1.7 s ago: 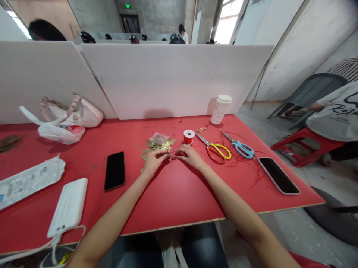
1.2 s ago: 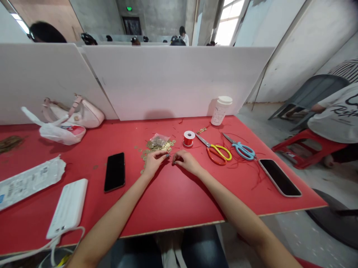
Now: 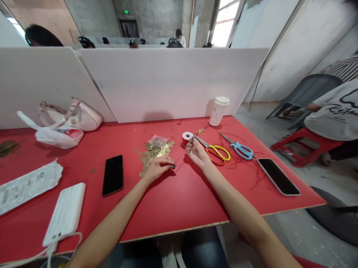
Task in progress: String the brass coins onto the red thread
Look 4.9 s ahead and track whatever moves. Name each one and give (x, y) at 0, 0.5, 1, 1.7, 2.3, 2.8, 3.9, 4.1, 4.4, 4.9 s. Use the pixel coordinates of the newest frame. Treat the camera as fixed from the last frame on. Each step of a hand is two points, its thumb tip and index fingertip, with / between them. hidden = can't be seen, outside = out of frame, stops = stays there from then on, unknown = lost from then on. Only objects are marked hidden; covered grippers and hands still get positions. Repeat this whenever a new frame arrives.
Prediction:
red thread with strung coins: (177, 163) (173, 163) (173, 162) (169, 160) (165, 160) (167, 160) (171, 160) stops
left hand: (174, 165)/(176, 167) (175, 162)/(173, 162) (173, 161)/(172, 159) (166, 156)/(164, 153) (162, 154)/(161, 151) (165, 156)/(163, 153) (173, 161)/(170, 158) (172, 161)/(170, 158) (172, 162)/(172, 160) (172, 162)/(173, 161)
right hand: (192, 139)/(191, 139) (179, 151)/(179, 149) (176, 155)/(177, 155) (173, 163)/(173, 163) (169, 163)/(167, 161) (168, 167)/(167, 164) (174, 158)/(174, 160) (174, 158)/(173, 160) (173, 161)/(171, 162) (171, 162)/(171, 163)

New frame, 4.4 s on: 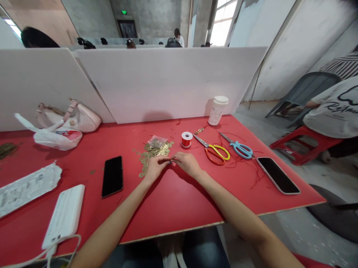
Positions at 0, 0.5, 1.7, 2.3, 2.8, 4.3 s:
brass coin: hidden hidden (178, 166) (180, 167) (178, 163) (173, 161)
right hand: (173, 161)/(171, 162) (171, 162)/(171, 163) (180, 167)/(177, 164) (181, 169)/(178, 166) (179, 164)/(178, 165) (173, 160)/(175, 157)

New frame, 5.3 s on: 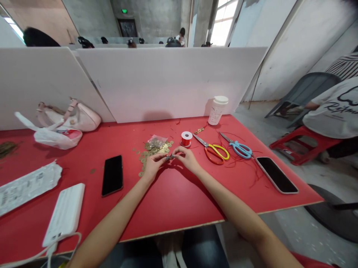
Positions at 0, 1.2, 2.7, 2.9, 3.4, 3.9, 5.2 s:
left hand: (170, 157)/(168, 156) (171, 163)/(173, 162) (172, 163)/(169, 156) (171, 161)/(168, 156) (170, 159)/(167, 155) stops
right hand: (173, 155)/(174, 156) (183, 144)/(185, 145) (173, 159)/(175, 160) (173, 157)/(174, 158) (176, 152)/(176, 154) (175, 149)/(173, 155) (170, 159)/(170, 159)

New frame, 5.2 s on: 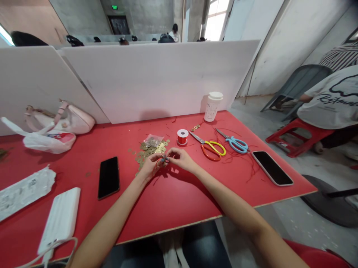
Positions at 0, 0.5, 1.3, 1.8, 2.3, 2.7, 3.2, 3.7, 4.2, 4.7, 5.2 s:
right hand: (167, 159)/(167, 158) (169, 156)/(166, 156) (167, 157)/(167, 155) (168, 156)/(168, 156) (168, 156)/(168, 156) (168, 156)/(167, 158) (169, 154)/(167, 151) (160, 181)/(164, 178) (171, 151)/(177, 152) (167, 157)/(165, 157) (167, 157)/(165, 157)

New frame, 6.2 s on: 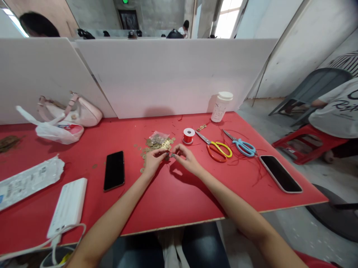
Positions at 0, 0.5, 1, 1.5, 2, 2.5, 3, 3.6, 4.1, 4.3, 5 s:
red thread with strung coins: (169, 156) (176, 158) (177, 160) (176, 161) (173, 158) stops
left hand: (169, 153)/(168, 151) (175, 160)/(176, 159) (178, 161)/(177, 161) (177, 161)/(176, 161) (176, 158)/(175, 158) (173, 156)/(171, 154) (175, 158)/(174, 156) (174, 157)/(173, 155) (176, 158)/(175, 157) (175, 157)/(174, 156) (174, 157)/(173, 155)
right hand: (173, 154)/(173, 154) (181, 143)/(179, 146) (181, 143)/(182, 147) (181, 143)/(184, 146) (177, 152)/(178, 149) (176, 153)/(172, 151) (175, 152)/(175, 154) (175, 151)/(174, 149) (174, 153)/(174, 154) (172, 155)/(171, 155) (174, 154)/(169, 155)

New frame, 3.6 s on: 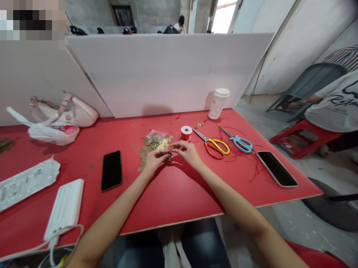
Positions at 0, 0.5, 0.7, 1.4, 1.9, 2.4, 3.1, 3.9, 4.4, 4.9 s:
right hand: (172, 150)/(171, 147) (172, 151)/(171, 153) (169, 153)/(168, 154) (172, 152)/(167, 153) (172, 152)/(167, 153) (170, 152)/(171, 149) (174, 150)/(174, 155) (178, 142)/(187, 153) (175, 146)/(172, 139) (172, 153)/(173, 131)

